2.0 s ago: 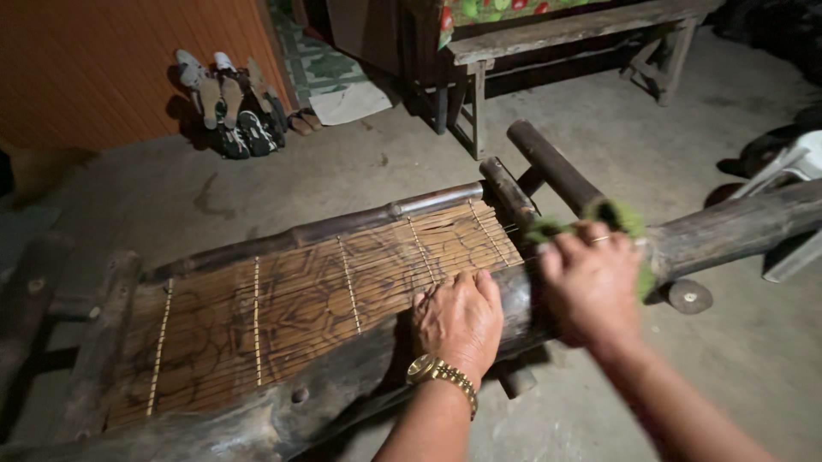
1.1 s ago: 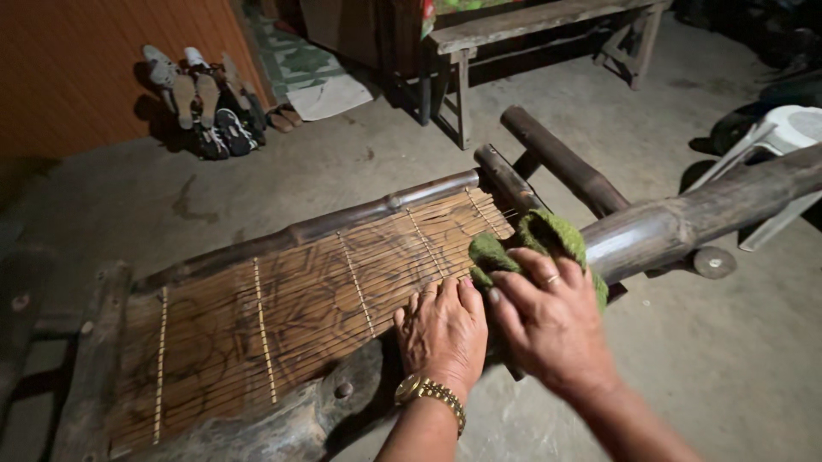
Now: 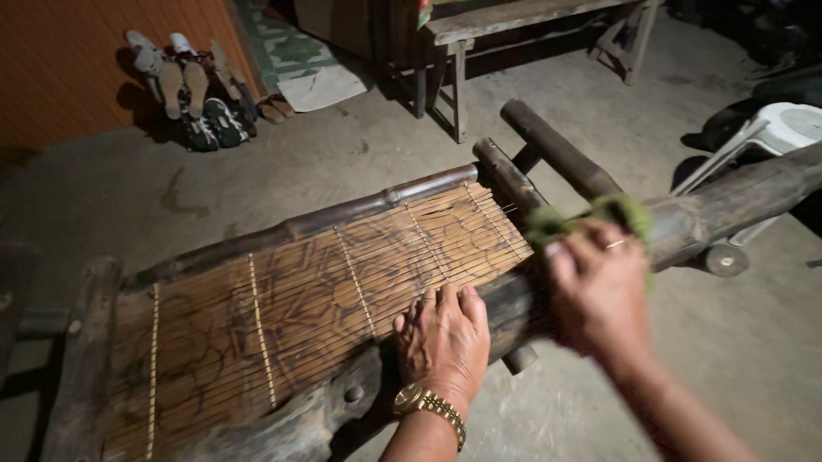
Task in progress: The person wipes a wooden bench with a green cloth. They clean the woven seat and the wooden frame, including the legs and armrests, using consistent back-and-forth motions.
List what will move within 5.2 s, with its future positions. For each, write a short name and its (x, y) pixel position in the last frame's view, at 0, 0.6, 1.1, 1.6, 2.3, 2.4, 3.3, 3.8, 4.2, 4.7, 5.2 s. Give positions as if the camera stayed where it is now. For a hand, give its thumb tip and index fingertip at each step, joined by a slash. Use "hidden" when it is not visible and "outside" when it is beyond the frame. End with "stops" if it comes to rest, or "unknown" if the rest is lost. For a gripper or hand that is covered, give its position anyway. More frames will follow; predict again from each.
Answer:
green cloth: (591, 225) (688, 196) (677, 210) (724, 184) (749, 186) (757, 187) (732, 182) (719, 180) (784, 188) (777, 238) (758, 264)
left hand: (470, 287)/(460, 299) (568, 245)/(536, 258) (628, 216)/(591, 236) (677, 194)/(633, 216) (688, 190)/(650, 228) (699, 190)/(652, 223) (696, 184)/(661, 213) (710, 184)/(667, 214) (722, 187)/(682, 208) (776, 194)/(728, 180) (798, 196)/(755, 161)
right hand: (554, 253)/(557, 244) (634, 216)/(639, 206) (666, 212)/(659, 203) (697, 208)/(687, 199) (707, 212)/(705, 194) (710, 213)/(709, 193) (711, 200)/(703, 184) (698, 174)/(686, 173) (765, 189)/(759, 169) (773, 226)/(798, 234) (771, 234)/(739, 228)

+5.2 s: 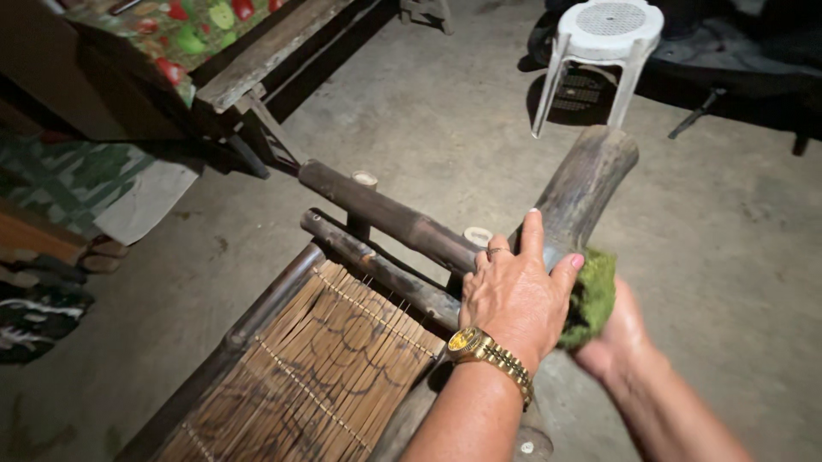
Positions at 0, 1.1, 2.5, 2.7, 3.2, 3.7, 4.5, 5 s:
green cloth: (591, 298) (616, 237) (566, 209) (586, 187) (565, 262) (569, 243) (564, 291) (577, 300)
left hand: (577, 257)/(526, 210) (596, 250)/(542, 206) (528, 200)/(514, 196) (534, 199)/(513, 197) (531, 204)/(511, 204) (531, 206)/(513, 206) (545, 231)/(519, 216) (557, 264)/(505, 216)
right hand: (589, 255)/(558, 258) (619, 189)/(603, 194) (536, 233)/(528, 209) (554, 198)/(557, 167) (520, 304)/(501, 267) (522, 280)/(523, 239) (538, 301)/(581, 272) (588, 261)/(561, 261)

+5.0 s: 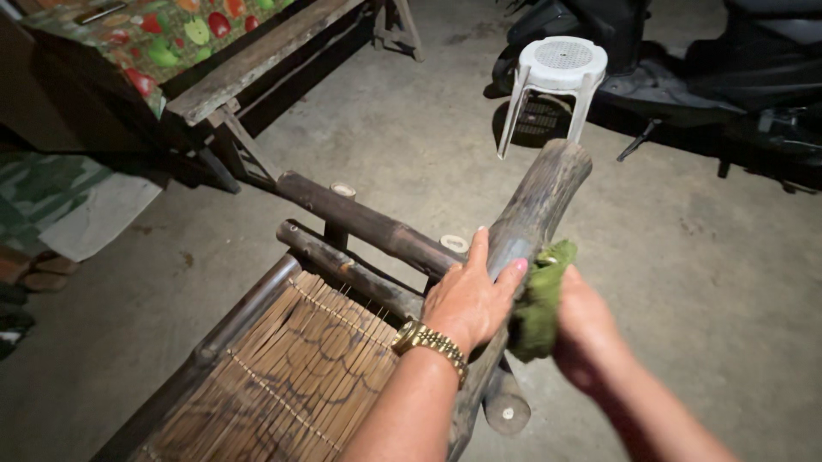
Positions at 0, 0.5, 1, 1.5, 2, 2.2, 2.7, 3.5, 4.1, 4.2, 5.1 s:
green cloth: (542, 302) (545, 386) (541, 409) (551, 403) (555, 421) (558, 410) (540, 419) (559, 461) (554, 445) (551, 450) (510, 454)
left hand: (522, 265)/(476, 227) (524, 312)/(464, 321) (542, 353)/(479, 291) (540, 361)/(514, 290) (512, 391)/(484, 313) (514, 391)/(487, 314) (516, 394)/(486, 315) (516, 401)/(490, 325) (497, 388)/(474, 336) (496, 387)/(473, 336) (463, 394)/(444, 346)
right hand: (549, 265)/(526, 267) (551, 347)/(522, 340) (519, 350)/(493, 354) (521, 345)/(500, 349) (552, 381)/(528, 379) (543, 366)/(523, 364) (524, 368)/(498, 378) outside/(572, 423) outside/(518, 444) outside/(511, 453) outside/(498, 409)

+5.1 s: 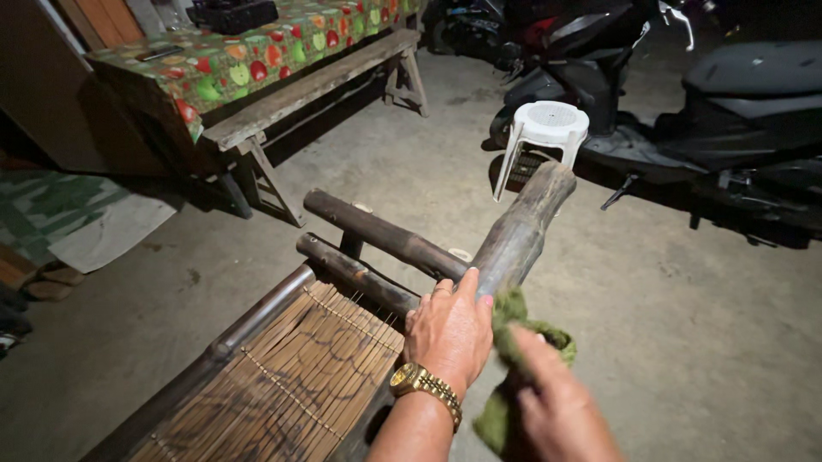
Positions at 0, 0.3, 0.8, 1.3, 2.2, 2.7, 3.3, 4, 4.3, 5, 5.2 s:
green cloth: (520, 359) (504, 296) (487, 287) (503, 266) (488, 278) (498, 266) (500, 274) (514, 218) (547, 187) (546, 187) (540, 187)
left hand: (488, 301)/(471, 275) (461, 265)/(469, 292) (443, 258)/(454, 281) (451, 260)/(459, 278) (448, 264)/(447, 271) (454, 265)/(451, 271) (469, 251)/(455, 282) (486, 195)/(469, 215) (500, 199)/(489, 236) (512, 195)/(497, 234) (512, 194)/(498, 233)
right hand: (525, 386)/(511, 325) (484, 320)/(486, 290) (456, 304)/(463, 271) (484, 269)/(485, 251) (453, 318)/(449, 285) (474, 289)/(474, 274) (480, 269)/(473, 255) (490, 252)/(477, 225) (527, 186)/(526, 179) (525, 179)/(529, 178) (518, 196)/(518, 190)

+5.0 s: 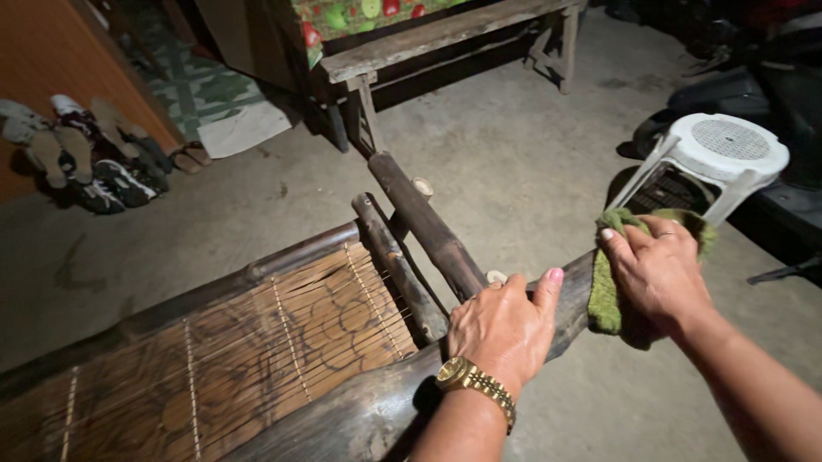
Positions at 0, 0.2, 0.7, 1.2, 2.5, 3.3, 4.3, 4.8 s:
green cloth: (636, 257) (624, 256) (626, 258) (623, 255) (631, 242) (610, 259) (435, 380) (486, 353)
left hand: (554, 269)/(522, 303) (556, 266)/(526, 301) (574, 286)/(532, 293) (579, 302)/(530, 283) (571, 287)/(534, 286) (471, 299)/(443, 333) (306, 378)/(318, 402) (287, 399)/(297, 437)
right hand: (608, 236)/(617, 235) (585, 256)/(594, 246) (595, 246)/(599, 240) (599, 253)/(605, 238) (601, 272)/(603, 254) (549, 249)/(569, 256) (352, 371)/(373, 360) (454, 352)/(459, 320)

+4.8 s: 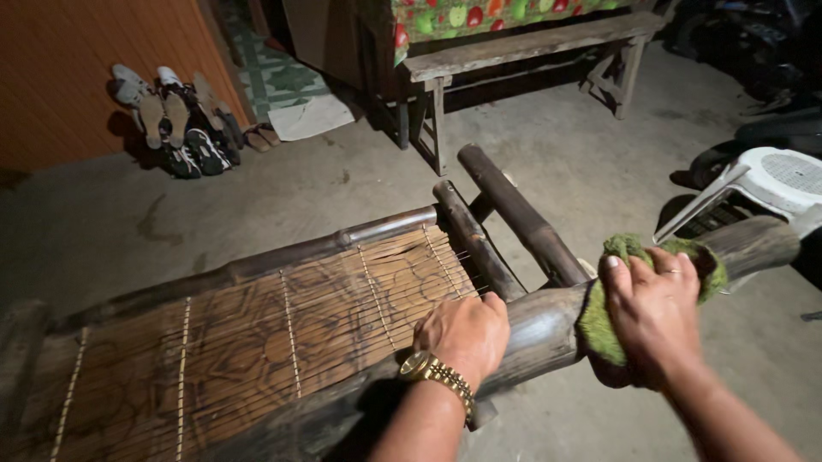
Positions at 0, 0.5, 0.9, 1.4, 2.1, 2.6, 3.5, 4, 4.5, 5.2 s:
green cloth: (640, 282) (596, 309) (587, 305) (684, 277) (705, 265) (691, 256) (657, 265) (577, 287) (567, 312) (579, 320)
left hand: (489, 295)/(478, 334) (489, 294)/(476, 331) (499, 286)/(483, 317) (596, 288)/(552, 295) (621, 272)/(568, 291) (633, 281)/(560, 294) (568, 265)/(546, 295) (493, 281)/(481, 314) (405, 323)/(405, 364) (389, 338)/(391, 364)
right hand: (611, 280)/(611, 259) (571, 301)/(574, 280) (552, 298)/(570, 286) (674, 248)/(699, 236) (696, 232)/(754, 226) (679, 255)/(674, 245) (635, 253)/(636, 239) (520, 289)/(528, 281) (534, 278)/(534, 269) (549, 287)/(556, 278)

